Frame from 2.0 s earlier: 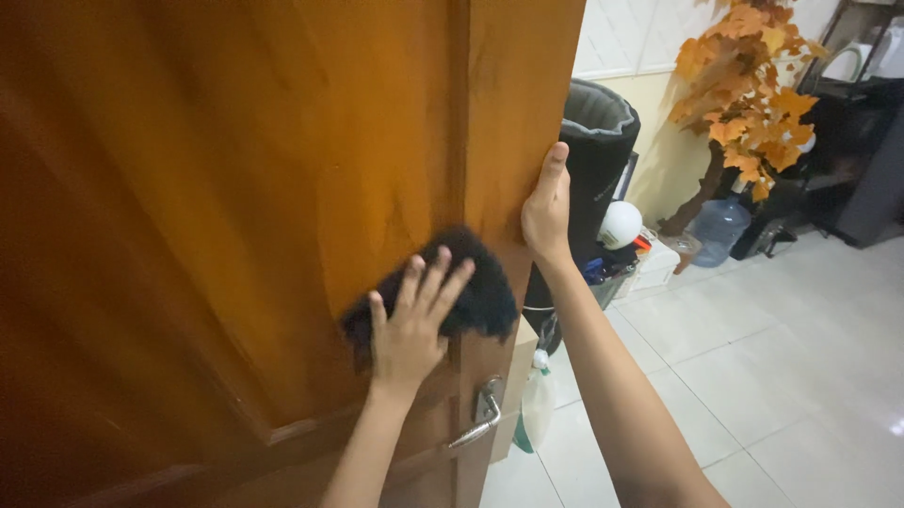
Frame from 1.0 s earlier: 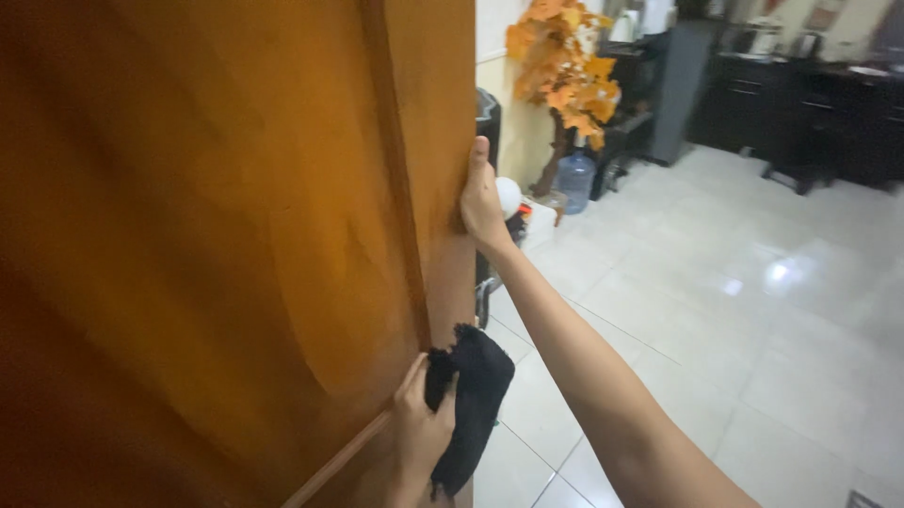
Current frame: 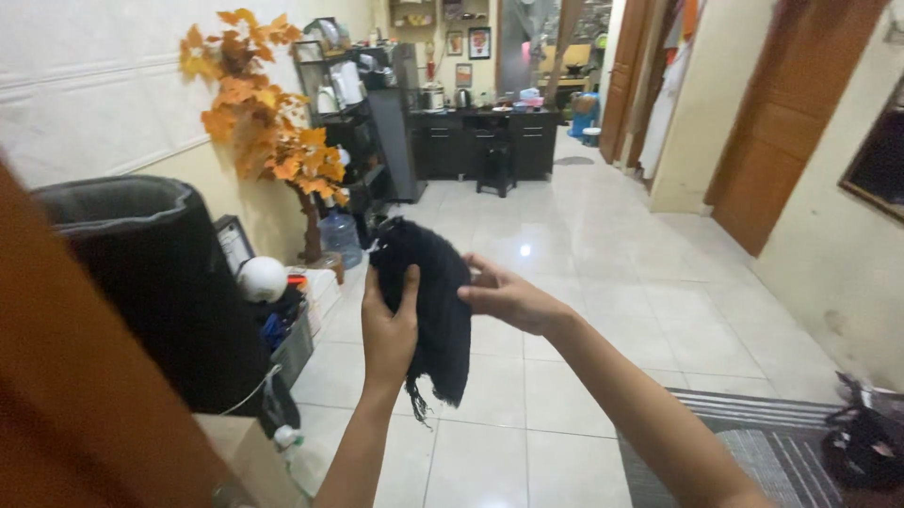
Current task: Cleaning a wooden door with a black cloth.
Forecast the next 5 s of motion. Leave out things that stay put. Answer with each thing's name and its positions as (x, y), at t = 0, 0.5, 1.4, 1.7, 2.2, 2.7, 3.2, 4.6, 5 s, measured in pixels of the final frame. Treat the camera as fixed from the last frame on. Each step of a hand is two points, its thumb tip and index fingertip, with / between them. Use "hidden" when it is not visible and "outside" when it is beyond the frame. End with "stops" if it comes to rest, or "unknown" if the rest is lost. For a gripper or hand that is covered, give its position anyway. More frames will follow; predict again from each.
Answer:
black cloth: (427, 308) (532, 286) (578, 305) (553, 323) (556, 307) (561, 295) (568, 304) (564, 304) (515, 316)
left hand: (411, 268)/(400, 254) (528, 265)/(521, 280) (536, 306)/(512, 298) (523, 317)/(530, 327) (553, 299)/(540, 303) (552, 300)/(532, 286) (569, 305)/(549, 276) (504, 315)/(539, 323) (507, 310)/(489, 291)
right hand: (465, 291)/(448, 263) (576, 249)/(563, 243) (600, 290)/(589, 280) (579, 303)/(568, 288) (580, 296)/(570, 294) (579, 285)/(580, 276) (600, 279)/(588, 276) (595, 297)/(595, 273) (546, 303)/(538, 296)

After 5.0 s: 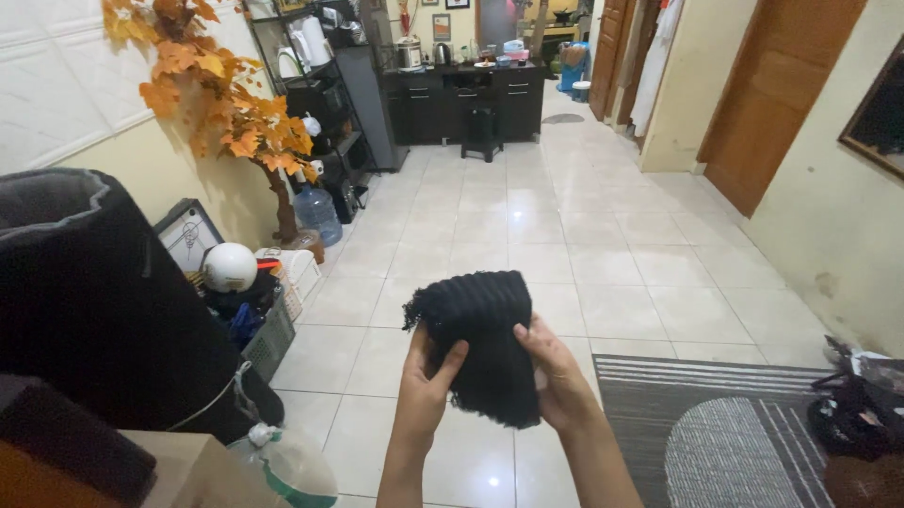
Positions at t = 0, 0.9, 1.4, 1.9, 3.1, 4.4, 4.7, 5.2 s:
black cloth: (479, 343) (232, 303) (76, 362) outside (81, 342) outside outside outside
left hand: (465, 342)/(447, 310) (238, 450)/(238, 448) (192, 394)/(192, 408) outside outside outside unknown
right hand: (516, 326)/(508, 312) (235, 307)/(224, 306) (108, 368)/(41, 385) outside (139, 322)/(46, 335) outside outside unknown

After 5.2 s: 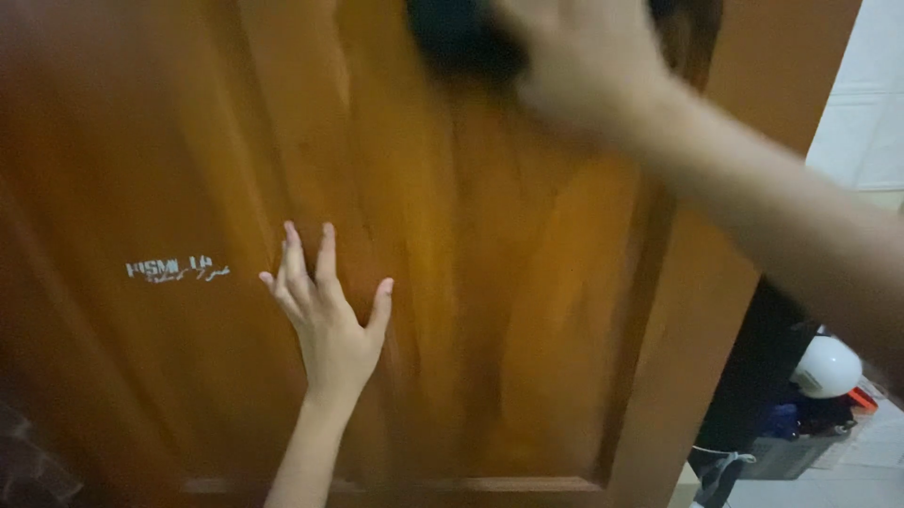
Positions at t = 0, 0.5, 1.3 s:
black cloth: (566, 150) (555, 62) (541, 35)
brown wooden door: (395, 254) (356, 255) (381, 275)
left hand: (388, 281)/(324, 230) (372, 281)/(322, 233) (374, 285)/(339, 241)

